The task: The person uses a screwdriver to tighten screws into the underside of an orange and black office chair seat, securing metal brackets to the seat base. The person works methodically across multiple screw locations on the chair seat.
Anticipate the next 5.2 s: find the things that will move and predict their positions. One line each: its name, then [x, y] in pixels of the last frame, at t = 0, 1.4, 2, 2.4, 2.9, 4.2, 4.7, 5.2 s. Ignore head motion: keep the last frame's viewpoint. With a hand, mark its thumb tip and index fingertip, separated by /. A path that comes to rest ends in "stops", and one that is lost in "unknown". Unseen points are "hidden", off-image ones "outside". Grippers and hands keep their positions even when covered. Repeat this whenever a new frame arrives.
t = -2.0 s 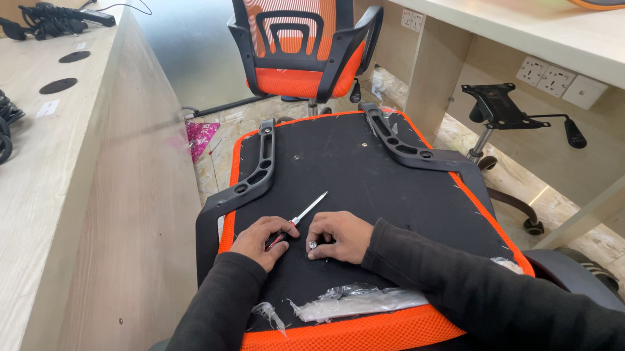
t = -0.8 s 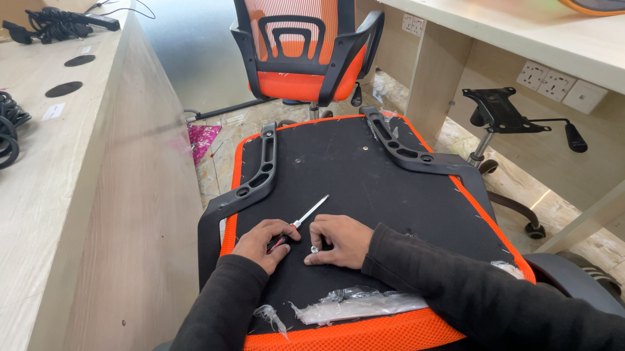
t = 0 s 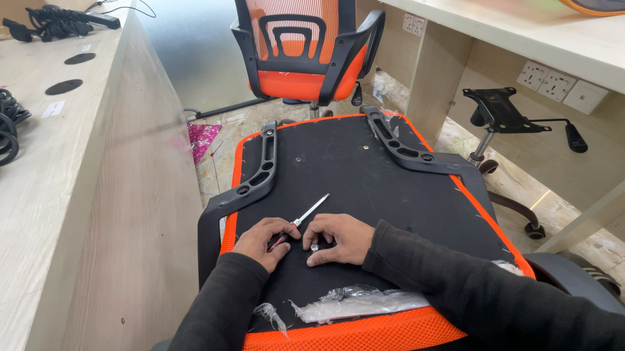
red and black screwdriver: [294, 225] [295, 225] [294, 226] [295, 226] [315, 220] [321, 188] [311, 197] [308, 189]
left hand: [288, 248]/[296, 237] [290, 249]/[297, 239] [289, 248]/[297, 238] [291, 253]/[299, 237] [296, 242]/[312, 231] [314, 257]/[309, 250] [316, 258]/[313, 250] [321, 254]/[313, 248]
right hand: [310, 265]/[310, 250] [311, 264]/[317, 255] [311, 265]/[316, 255] [314, 268]/[315, 253] [326, 222]/[316, 213] [312, 220]/[311, 227] [311, 232]/[305, 234] [307, 238]/[308, 235]

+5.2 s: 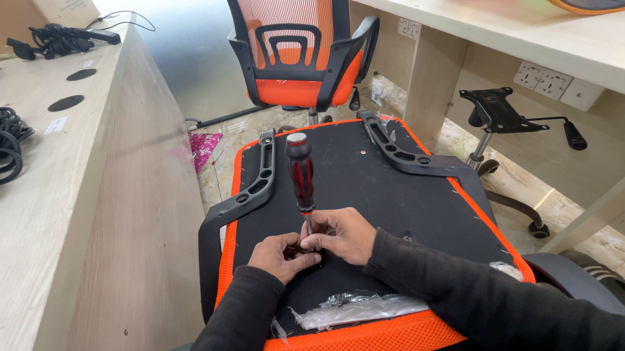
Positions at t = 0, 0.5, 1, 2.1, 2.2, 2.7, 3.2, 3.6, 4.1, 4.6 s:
red and black screwdriver: [305, 195] [304, 199] [290, 205] [300, 204] [299, 207] [294, 204] [298, 199] [289, 204] [293, 208] [300, 203]

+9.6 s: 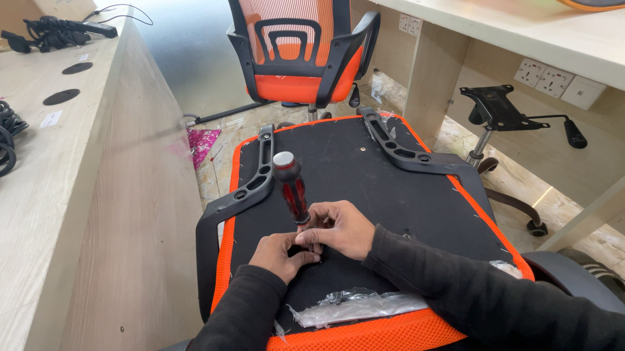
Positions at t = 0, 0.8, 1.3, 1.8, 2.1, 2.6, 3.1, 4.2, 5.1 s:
right hand: [302, 237]/[304, 235] [306, 233]/[300, 235] [305, 237]/[300, 239] [302, 236]/[307, 234] [306, 234]/[307, 232] [305, 232]/[302, 231] [308, 233]/[304, 231] [306, 232]/[294, 222] [306, 232]/[301, 227]

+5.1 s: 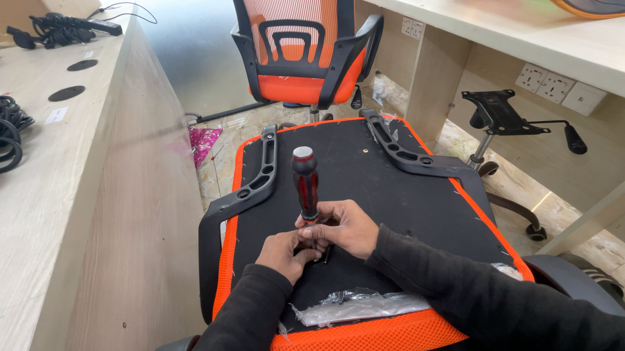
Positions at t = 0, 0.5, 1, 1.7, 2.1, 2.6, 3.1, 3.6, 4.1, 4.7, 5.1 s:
red and black screwdriver: [309, 203] [309, 203] [307, 204] [309, 200] [309, 196] [273, 194] [300, 186] [347, 176] [371, 187] [452, 165] [436, 174]
black screw: [327, 255] [327, 255] [327, 255] [327, 255] [327, 255] [327, 255] [359, 255] [363, 256] [361, 240] hidden hidden
left hand: [318, 253]/[320, 245] [318, 252]/[321, 245] [317, 255]/[320, 245] [320, 256]/[320, 245] [317, 239]/[323, 237] [295, 216]/[303, 216] [321, 204]/[330, 204] [350, 195]/[362, 202] [359, 210]/[364, 194] [366, 237]/[371, 233] [364, 240]/[378, 224]
right hand: [308, 232]/[303, 227] [310, 232]/[304, 226] [309, 232]/[304, 230] [307, 232]/[316, 225] [312, 223]/[305, 221] [326, 263]/[308, 234] [364, 261]/[357, 255] [366, 260]/[357, 243] [373, 210]/[366, 205] [461, 162]/[435, 172] [447, 174]/[421, 181]

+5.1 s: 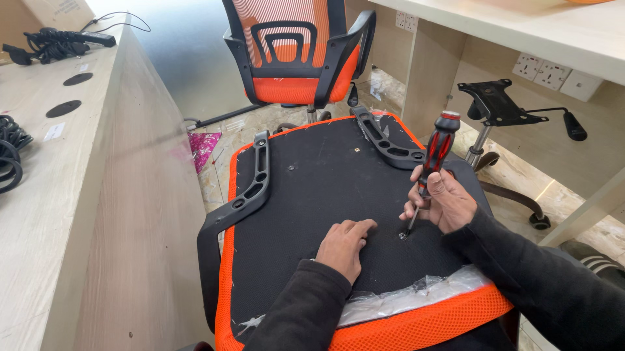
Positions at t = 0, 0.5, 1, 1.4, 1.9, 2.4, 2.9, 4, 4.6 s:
red and black screwdriver: [429, 173] [423, 179] [414, 182] [414, 185] [405, 183] [407, 178] [401, 182] [408, 180] [413, 176]
left hand: [362, 241]/[374, 225] [359, 246]/[378, 221] [414, 229]/[402, 229] [413, 234]/[405, 233] [414, 232]/[399, 236] [413, 230]/[412, 226] [413, 234]/[402, 227] [411, 233]/[403, 221] [414, 233]/[409, 222]
right hand: [439, 172]/[415, 180] [428, 181]/[408, 186] [426, 181]/[402, 186] [429, 185]/[402, 193] [418, 193]/[399, 183] [418, 185]/[397, 182] [402, 206]/[399, 199] [404, 209]/[402, 199] [409, 203]/[403, 197]

